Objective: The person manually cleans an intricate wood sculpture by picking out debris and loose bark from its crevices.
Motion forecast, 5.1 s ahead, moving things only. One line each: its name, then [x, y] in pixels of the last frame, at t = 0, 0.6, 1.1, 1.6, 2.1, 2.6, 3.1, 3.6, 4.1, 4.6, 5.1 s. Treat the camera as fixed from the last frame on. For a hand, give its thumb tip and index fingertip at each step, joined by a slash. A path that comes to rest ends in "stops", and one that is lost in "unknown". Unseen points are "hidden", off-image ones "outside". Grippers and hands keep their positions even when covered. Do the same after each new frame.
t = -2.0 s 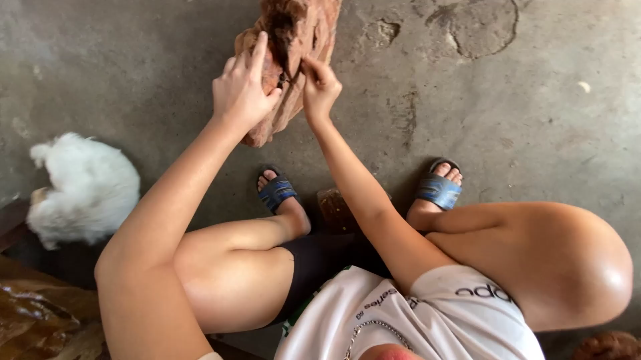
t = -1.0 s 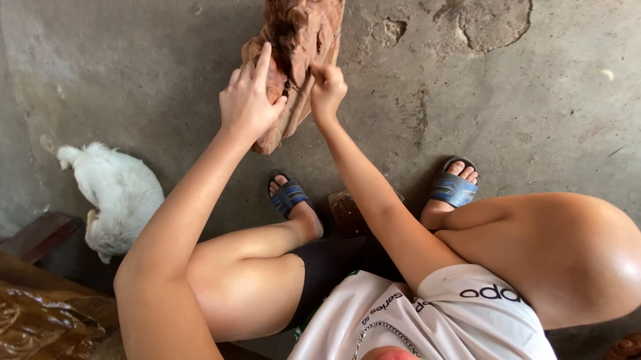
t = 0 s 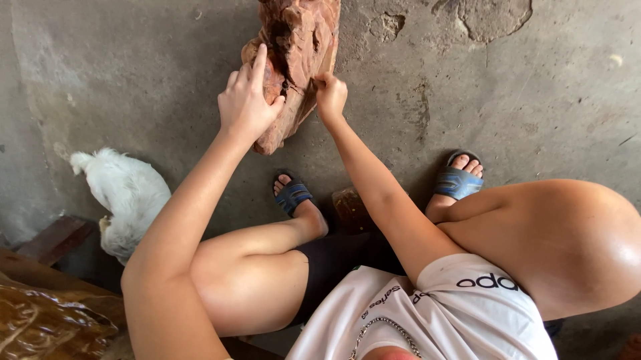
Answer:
right hand: [318, 82]/[318, 78] [315, 78]/[316, 79] [313, 71]/[316, 78] [311, 68]/[313, 71] [317, 61]/[320, 70] [318, 45]/[328, 51] [320, 46]/[324, 49] [320, 44]/[327, 50] [320, 45]/[327, 52] [323, 44]/[329, 50] [322, 40]/[328, 46]

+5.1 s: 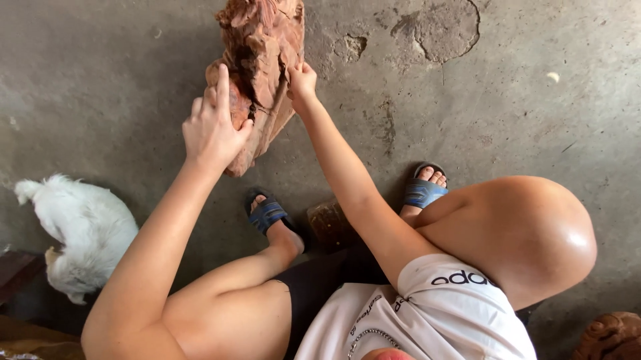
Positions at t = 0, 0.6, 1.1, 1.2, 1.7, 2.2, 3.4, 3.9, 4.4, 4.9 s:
reddish-brown wood sculpture: [258, 82] [259, 83] [259, 82] [259, 85] [257, 83] [257, 86] [260, 90] [259, 92] [252, 101] [251, 109]
small brown piece of sandpaper: hidden hidden hidden hidden hidden [306, 64] [296, 64] [282, 100] [267, 138] [290, 144]
left hand: [246, 118]/[221, 67] [248, 118]/[225, 67] [249, 120]/[227, 70] [251, 118]/[229, 70] [248, 115]/[226, 67] [247, 118]/[224, 70] [253, 118]/[232, 70] [251, 119]/[229, 74] [233, 94]/[223, 76] [233, 96]/[234, 85]
right hand: [291, 67]/[296, 72] [295, 63]/[296, 70] [295, 61]/[303, 71] [297, 62]/[304, 69] [294, 63]/[301, 72] [307, 63]/[306, 60] [302, 66]/[306, 55] [289, 78]/[287, 64] [268, 145]/[267, 127] [299, 129]/[296, 131]

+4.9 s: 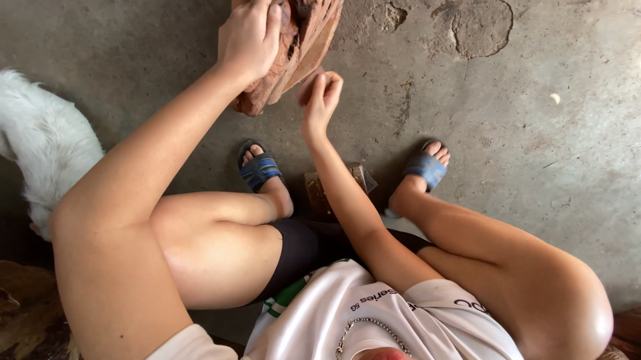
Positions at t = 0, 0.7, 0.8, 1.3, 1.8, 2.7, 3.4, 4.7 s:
small brown piece of sandpaper: [309, 89] [281, 74] [268, 85] [276, 78] [283, 71] [274, 73] [285, 58] [286, 55]
left hand: [272, 7]/outside [256, 12]/[264, 8] [254, 8]/[263, 8] [254, 7]/[264, 6] [258, 8]/[262, 1] stops
right hand: [324, 75]/[319, 76] [291, 52]/[284, 56] [281, 65]/[273, 69] [279, 63]/[285, 62] [292, 52]/[288, 53] [289, 51]/[285, 52] [297, 36]/[295, 37] [299, 32]/[297, 31]

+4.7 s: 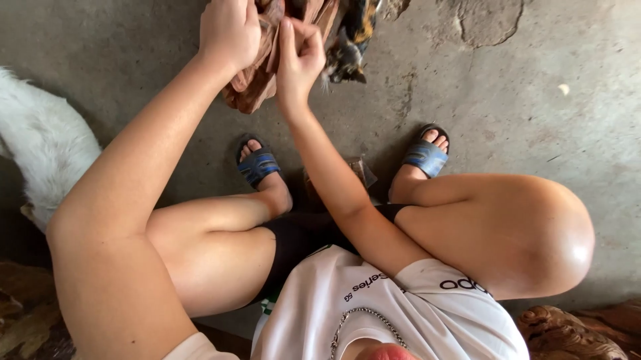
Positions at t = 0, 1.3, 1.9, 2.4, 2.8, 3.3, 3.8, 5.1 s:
small brown piece of sandpaper: [274, 52] hidden [269, 78] [275, 70] [294, 46] [286, 65] [289, 59] [287, 53]
right hand: [288, 28]/[285, 26] [282, 39]/[285, 46] [278, 54]/[275, 58] [286, 41]/[281, 46] [296, 42]/[297, 34] [277, 52]/[277, 45] [276, 45]/[276, 36] [277, 43]/[277, 34]

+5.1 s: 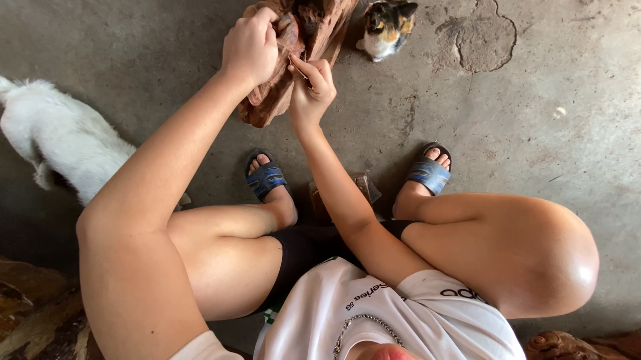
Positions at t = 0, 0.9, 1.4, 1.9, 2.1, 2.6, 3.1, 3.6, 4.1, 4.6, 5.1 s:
small brown piece of sandpaper: [301, 73] [303, 75] [300, 74] [300, 76] [299, 78] [300, 81] [286, 90] [282, 94] [280, 95] [287, 86] [322, 72]
right hand: [292, 64]/[293, 56] [295, 67]/[294, 59] [294, 65]/[291, 59] [292, 67]/[293, 62] [289, 67]/[291, 60] [291, 68]/[290, 60] [296, 66]/[292, 71] [292, 71]/[290, 87] [290, 72]/[288, 82] [298, 61]/[295, 73] [316, 64]/[317, 53]

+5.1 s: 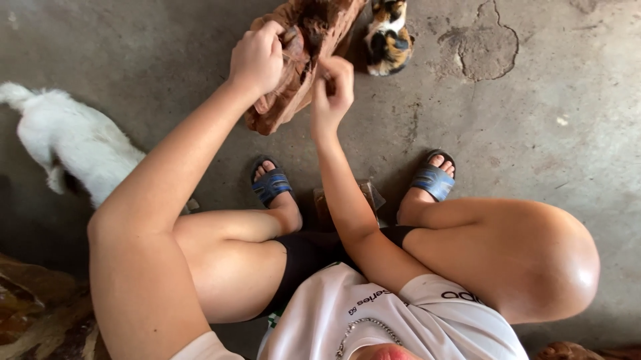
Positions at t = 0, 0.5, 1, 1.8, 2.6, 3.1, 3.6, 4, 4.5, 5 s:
small brown piece of sandpaper: [324, 80] [297, 88] [294, 85] [304, 88] [301, 97] [315, 95] [290, 103] [297, 99] [311, 95] [309, 82]
right hand: [318, 72]/[318, 62] [294, 86]/[290, 76] [296, 83]/[290, 82] [301, 79]/[297, 73] [303, 97]/[296, 83] [327, 79]/[324, 78] [301, 82]/[303, 93] [306, 75]/[312, 91] [320, 73]/[324, 83] [300, 74]/[306, 77]

